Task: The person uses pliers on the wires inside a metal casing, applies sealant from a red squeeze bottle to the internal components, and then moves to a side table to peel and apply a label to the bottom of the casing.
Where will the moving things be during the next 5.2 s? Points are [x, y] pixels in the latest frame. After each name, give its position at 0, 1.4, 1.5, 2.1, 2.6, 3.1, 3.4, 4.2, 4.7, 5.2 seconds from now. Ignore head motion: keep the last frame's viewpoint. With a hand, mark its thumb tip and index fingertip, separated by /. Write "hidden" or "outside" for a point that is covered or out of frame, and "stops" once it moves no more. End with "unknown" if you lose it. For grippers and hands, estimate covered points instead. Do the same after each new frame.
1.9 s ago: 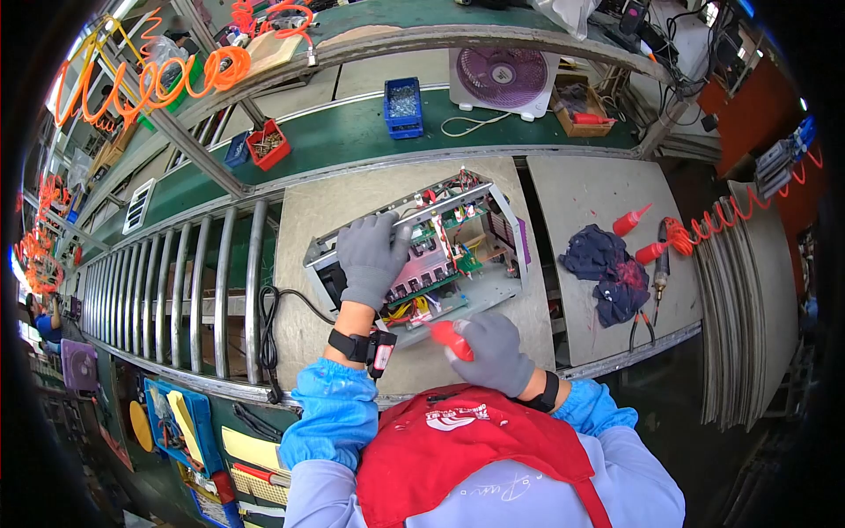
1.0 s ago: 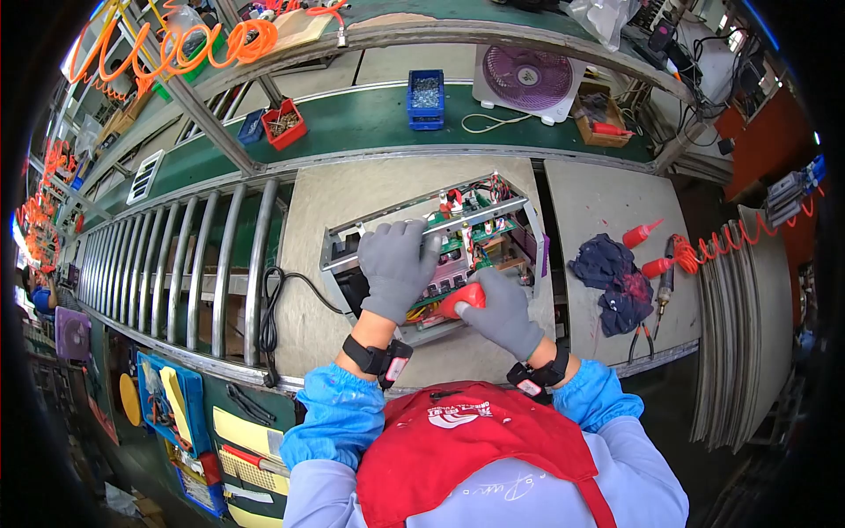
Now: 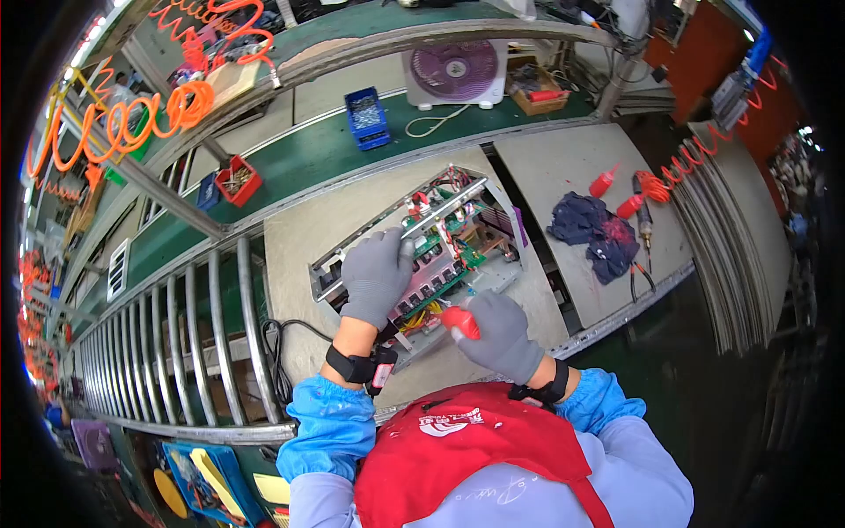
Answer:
metal casing with circuit boards and power cord: [422, 260] [393, 272] [394, 273] [409, 275] [461, 289] [445, 265] [467, 269] [461, 277] stops
red squeeze bottle: [459, 321] [407, 353] [404, 355] [567, 257] [540, 220] [466, 152] [481, 137] [526, 218] [484, 242] [468, 234]
left hand: [409, 243]/[399, 232] [397, 263]/[400, 243] [397, 265]/[399, 245] [399, 275]/[399, 250] [390, 332]/[382, 307] [408, 339]/[383, 334] [465, 349]/[433, 332] [464, 350]/[440, 325] stops
right hand: [457, 332]/[461, 314] [399, 361]/[396, 352] [407, 355]/[406, 343] [590, 264]/[577, 265] [555, 224]/[552, 222] [476, 153]/[480, 153] [486, 136]/[491, 133] [531, 227]/[550, 194] [483, 251]/[499, 226] [465, 240]/[478, 218]

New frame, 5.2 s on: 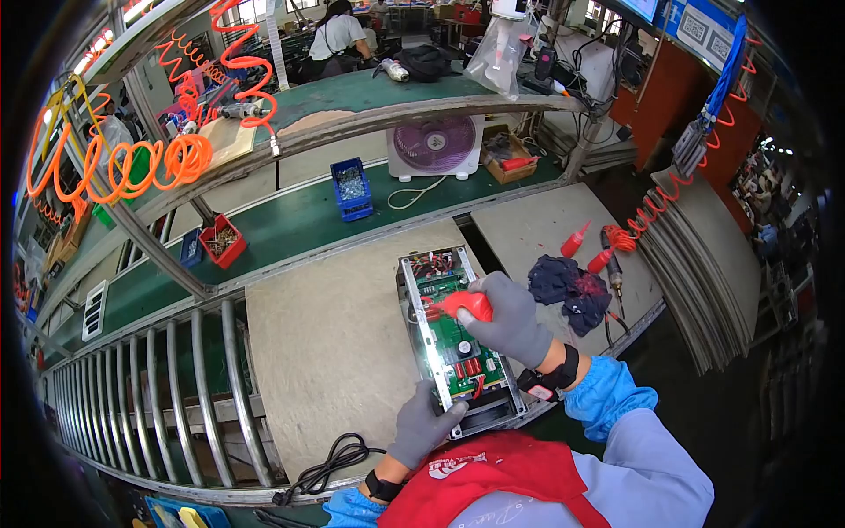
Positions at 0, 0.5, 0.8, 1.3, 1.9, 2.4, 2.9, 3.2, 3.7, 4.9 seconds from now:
metal casing with circuit boards and power cord: [456, 339] [459, 337] [462, 341] [486, 350] [505, 338] [501, 331] [508, 381] [503, 399] [505, 394] [471, 493]
red squeeze bottle: [466, 306] [463, 315] [456, 310] [453, 315] [537, 325] [524, 345] [565, 394] [537, 412] [530, 410] [473, 429]
left hand: [463, 406]/[441, 385] [465, 405]/[440, 385] [465, 405]/[442, 387] [467, 405]/[440, 388] [459, 390]/[438, 382] [454, 394]/[440, 394] [454, 402]/[440, 406] [453, 404]/[437, 405] [454, 402]/[439, 404] [458, 445]/[446, 421]
right hand: [463, 312]/[475, 292] [461, 322]/[470, 303] [457, 317]/[467, 296] [456, 328]/[464, 305] [567, 321]/[558, 323] [551, 330]/[535, 336] [584, 399]/[589, 383] [545, 426]/[567, 414] [538, 422]/[559, 412] [465, 473]/[466, 462]

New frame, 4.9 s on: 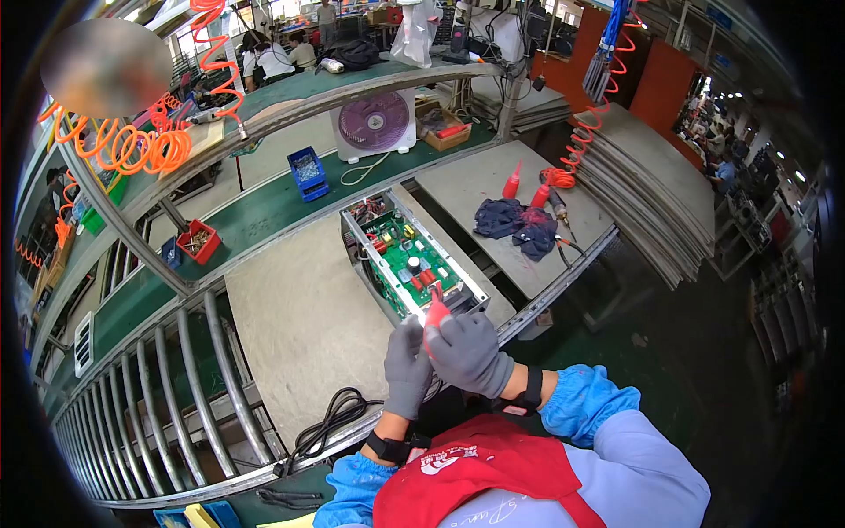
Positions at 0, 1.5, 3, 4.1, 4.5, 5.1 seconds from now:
metal casing with circuit boards and power cord: [409, 261] [392, 281] [379, 263] stops
red squeeze bottle: [437, 317] [553, 254] stops
metal tweezers: hidden hidden outside outside [409, 432] [443, 322]
left hand: [428, 339]/[412, 317] [409, 302]/[393, 309] outside outside outside [425, 345]/[409, 323]
right hand: [436, 348]/[431, 330] [482, 317]/[467, 308] outside outside [431, 440]/[425, 433] [460, 334]/[453, 326]

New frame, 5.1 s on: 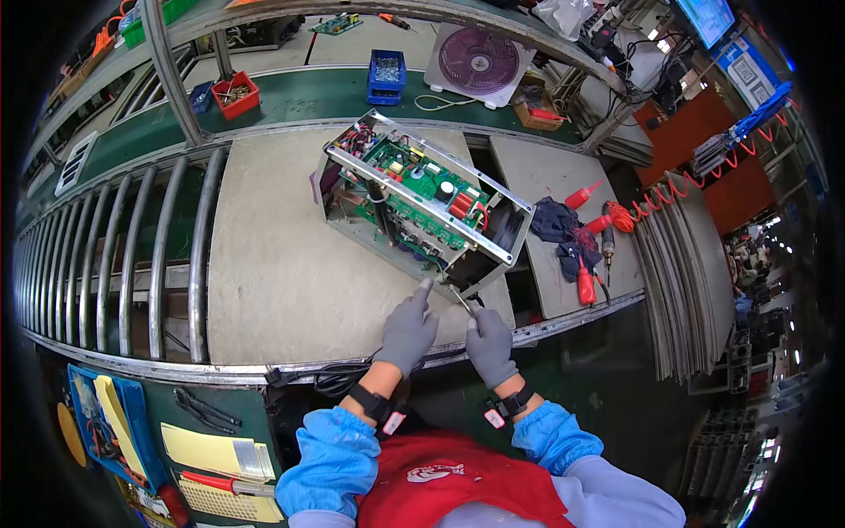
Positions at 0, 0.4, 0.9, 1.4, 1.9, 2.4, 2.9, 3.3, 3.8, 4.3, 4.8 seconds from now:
metal tweezers: [462, 301] [459, 295] [458, 292] [445, 344] [340, 420] [324, 501] outside outside outside outside outside
white strip of barcode labels: [227, 527] [227, 527] [227, 527] [227, 527] [227, 527] outside outside outside outside outside outside
left hand: [432, 316]/[427, 283] [431, 294]/[432, 270] [436, 301]/[440, 279] [391, 369]/[387, 351] outside outside outside outside outside outside outside
right hand: [474, 323]/[472, 310] [472, 315]/[469, 303] [467, 311]/[465, 297] [457, 353]/[451, 344] [362, 423]/[351, 419] [343, 507]/[334, 500] outside outside outside outside outside

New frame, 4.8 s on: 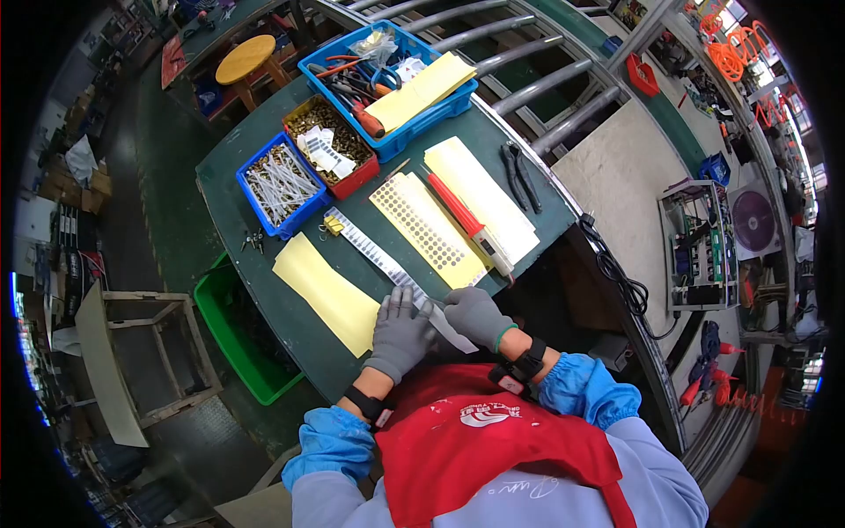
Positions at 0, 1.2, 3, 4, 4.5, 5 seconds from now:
metal casing with circuit boards and power cord: [698, 246] [698, 246] [698, 246] [717, 233] stops
metal tweezers: [438, 302] [724, 342] hidden [715, 297] stops
white strip of barcode labels: [393, 272] hidden hidden [368, 278] stops
small barcode label: hidden [729, 325] hidden [716, 284] stops
left hand: [431, 330]/[429, 303] [603, 272]/[592, 252] [729, 248]/[723, 239] [719, 290]/[730, 275] [722, 290]/[729, 278] [727, 289]/[729, 278]
right hand: [449, 308]/[448, 310] [720, 356]/[719, 348] [769, 341]/[769, 338] [713, 309]/[718, 295] [712, 304]/[718, 290] [709, 303]/[716, 289]

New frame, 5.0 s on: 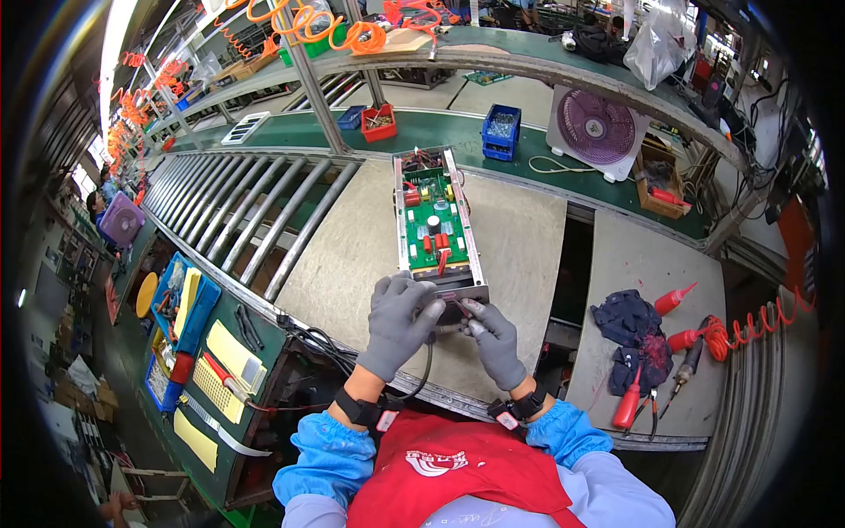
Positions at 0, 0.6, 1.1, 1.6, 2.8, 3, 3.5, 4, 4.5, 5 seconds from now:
metal casing with circuit boards and power cord: [437, 230] [433, 231] [425, 223] [355, 257] [410, 232] stops
metal tweezers: [463, 310] [513, 338] [516, 362] [423, 344] [503, 308] [495, 311] [325, 338] [225, 345] [247, 356] [254, 356]
left hand: [436, 304]/[431, 286] [465, 292]/[434, 286] [473, 284]/[460, 276] [307, 305]/[311, 309] [365, 267]/[372, 248] [353, 286]/[354, 269] [246, 378]/[254, 372] [219, 375]/[217, 366] [246, 375]/[245, 359] [248, 376]/[246, 359]
right hand: [473, 325]/[463, 302] [515, 350]/[510, 326] [518, 379]/[519, 358] [424, 358]/[426, 342] [502, 321]/[504, 304] [493, 326]/[497, 305] [265, 343]/[266, 329] [227, 347]/[232, 345] [252, 360]/[252, 354] [258, 357]/[260, 356]

